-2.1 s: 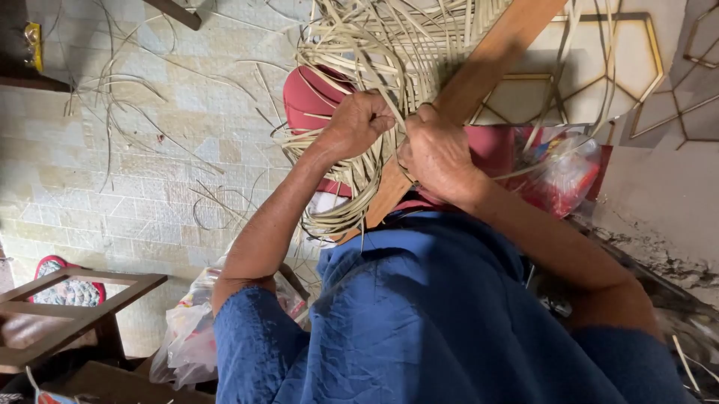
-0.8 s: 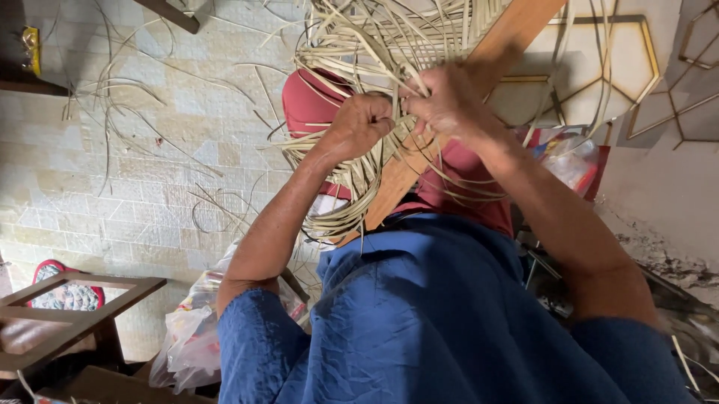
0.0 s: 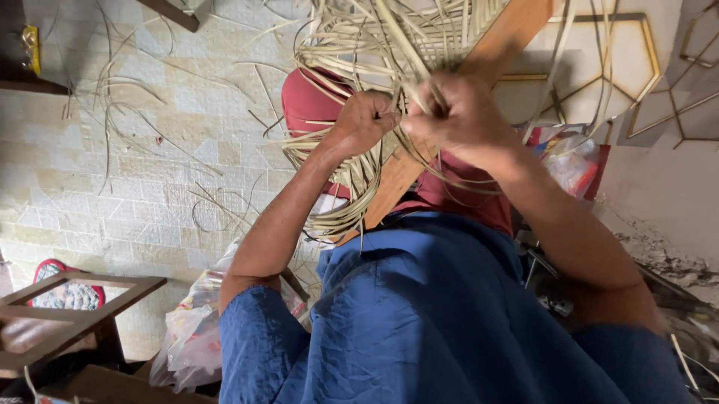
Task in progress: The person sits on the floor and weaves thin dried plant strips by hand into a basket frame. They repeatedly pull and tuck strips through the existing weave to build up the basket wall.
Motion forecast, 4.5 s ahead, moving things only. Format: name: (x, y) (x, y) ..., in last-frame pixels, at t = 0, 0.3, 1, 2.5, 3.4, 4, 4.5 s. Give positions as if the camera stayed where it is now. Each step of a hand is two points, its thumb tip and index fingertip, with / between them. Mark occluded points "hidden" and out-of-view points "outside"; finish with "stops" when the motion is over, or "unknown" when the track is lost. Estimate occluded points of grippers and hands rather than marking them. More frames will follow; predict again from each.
left hand: (395, 118)/(383, 126) (400, 121)/(387, 128) (397, 123)/(380, 127) (406, 122)/(389, 122) (414, 114)/(401, 121) (416, 115)/(406, 116) (410, 119)/(403, 120)
right hand: (407, 127)/(420, 124) (423, 139)/(437, 144) (416, 73)/(405, 62) (429, 93)/(429, 93) (427, 116)/(443, 106) (429, 116)/(438, 118) (424, 67)/(415, 52)

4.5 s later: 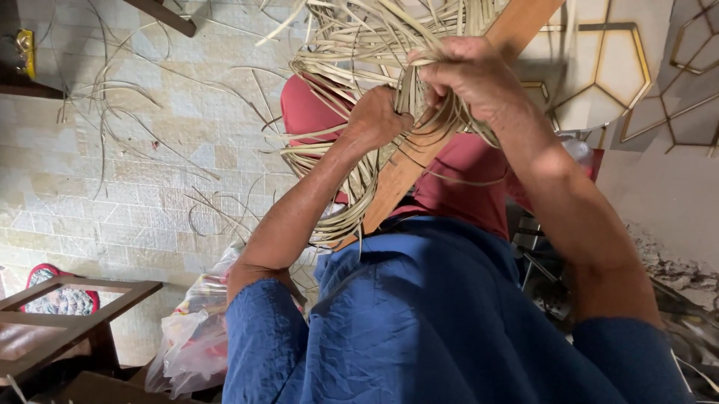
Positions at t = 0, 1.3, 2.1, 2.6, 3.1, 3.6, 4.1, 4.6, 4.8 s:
woven panel of dried plant strips: (384, 79) (388, 78) (398, 85) (393, 80) (390, 75) (388, 77) (389, 78) stops
left hand: (406, 125)/(399, 126) (415, 118)/(409, 117) (397, 76)/(405, 88) outside (411, 131)/(386, 135) (408, 128)/(388, 134) (427, 125)/(426, 109) (126, 116)/(70, 142) (307, 95)/(309, 111)
right hand: (420, 74)/(411, 59) (520, 114)/(561, 94) (451, 169)/(455, 184) (480, 163)/(488, 180) (432, 122)/(436, 127) (428, 102)/(429, 113) (434, 115)/(431, 105) (424, 95)/(418, 94) (411, 81)/(404, 83)

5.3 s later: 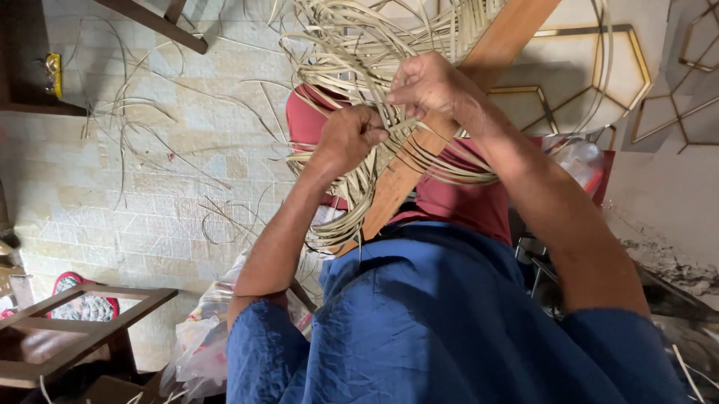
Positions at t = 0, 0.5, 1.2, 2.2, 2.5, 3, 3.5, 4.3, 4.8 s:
left hand: (390, 134)/(377, 140) (385, 131)/(383, 134) (373, 134)/(384, 139) (393, 131)/(390, 129) (388, 131)/(374, 135) (391, 130)/(371, 137) (396, 128)/(377, 136) (400, 126)/(383, 134) (393, 130)/(373, 129)
right hand: (387, 97)/(393, 99) (412, 21)/(425, 20) (388, 109)/(405, 118) (403, 133)/(404, 132) (400, 100)/(388, 91) (393, 99)/(401, 102) (403, 142)/(411, 133) (402, 144)/(405, 155) (413, 103)/(425, 113)

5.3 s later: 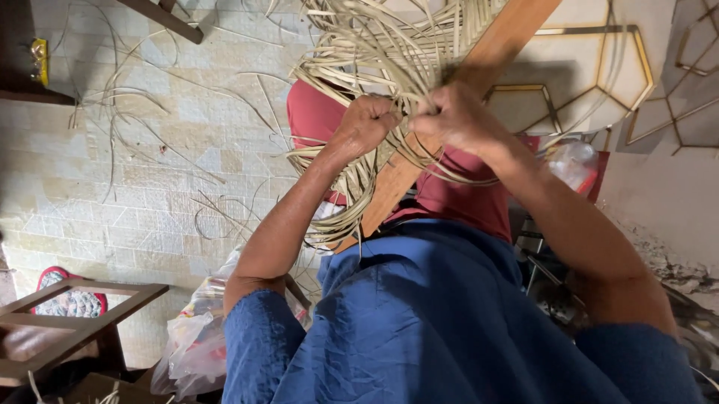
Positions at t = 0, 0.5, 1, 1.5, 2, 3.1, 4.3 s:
left hand: (397, 117)/(383, 131) (402, 121)/(384, 128) (405, 120)/(388, 127) (403, 121)/(383, 125) (406, 118)/(384, 124) (413, 117)/(406, 119) (420, 111)/(396, 118)
right hand: (409, 128)/(422, 134) (419, 147)/(436, 142) (414, 137)/(425, 136) (421, 83)/(427, 92) (416, 86)/(427, 92) (421, 117)/(428, 114) (417, 89)/(438, 89)

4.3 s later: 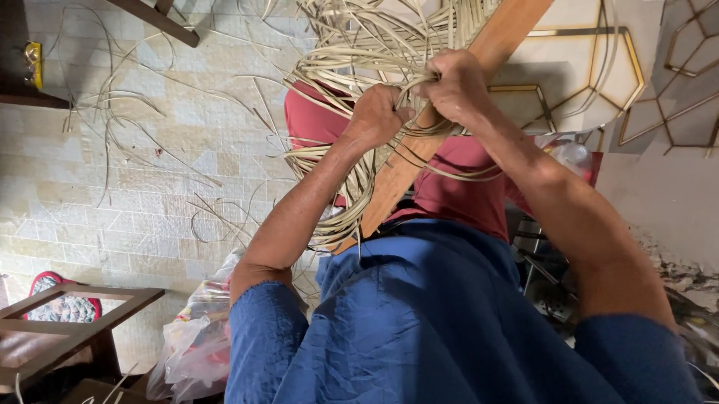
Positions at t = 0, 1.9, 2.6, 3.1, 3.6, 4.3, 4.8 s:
right hand: (413, 91)/(435, 91) (447, 150)/(453, 156) (415, 100)/(426, 109) (438, 108)/(435, 103) (431, 95)/(424, 92) (445, 97)/(437, 82) (449, 89)/(440, 78)

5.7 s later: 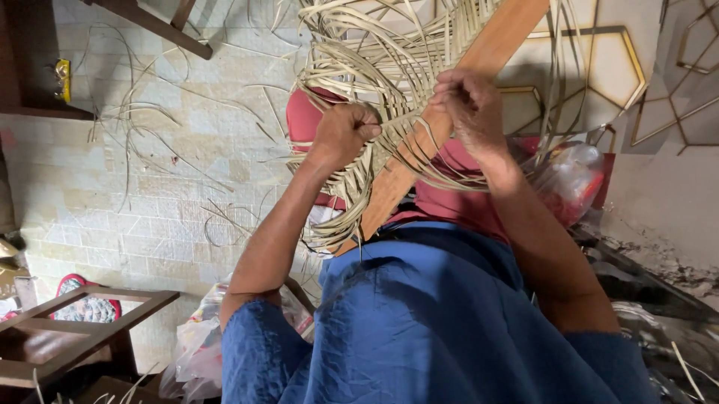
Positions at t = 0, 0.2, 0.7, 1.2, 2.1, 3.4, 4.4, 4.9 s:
left hand: (383, 129)/(375, 133) (377, 127)/(380, 133) (382, 129)/(389, 127) (389, 126)/(389, 128) (392, 127)/(392, 127) (395, 125)/(388, 134) (402, 123)/(378, 131) (399, 122)/(391, 132)
right hand: (445, 89)/(439, 84) (430, 95)/(421, 89) (389, 97)/(400, 104) (399, 136)/(409, 134) (406, 132)/(410, 128) (416, 157)/(426, 152) (419, 74)/(414, 66) (409, 136)/(418, 138)

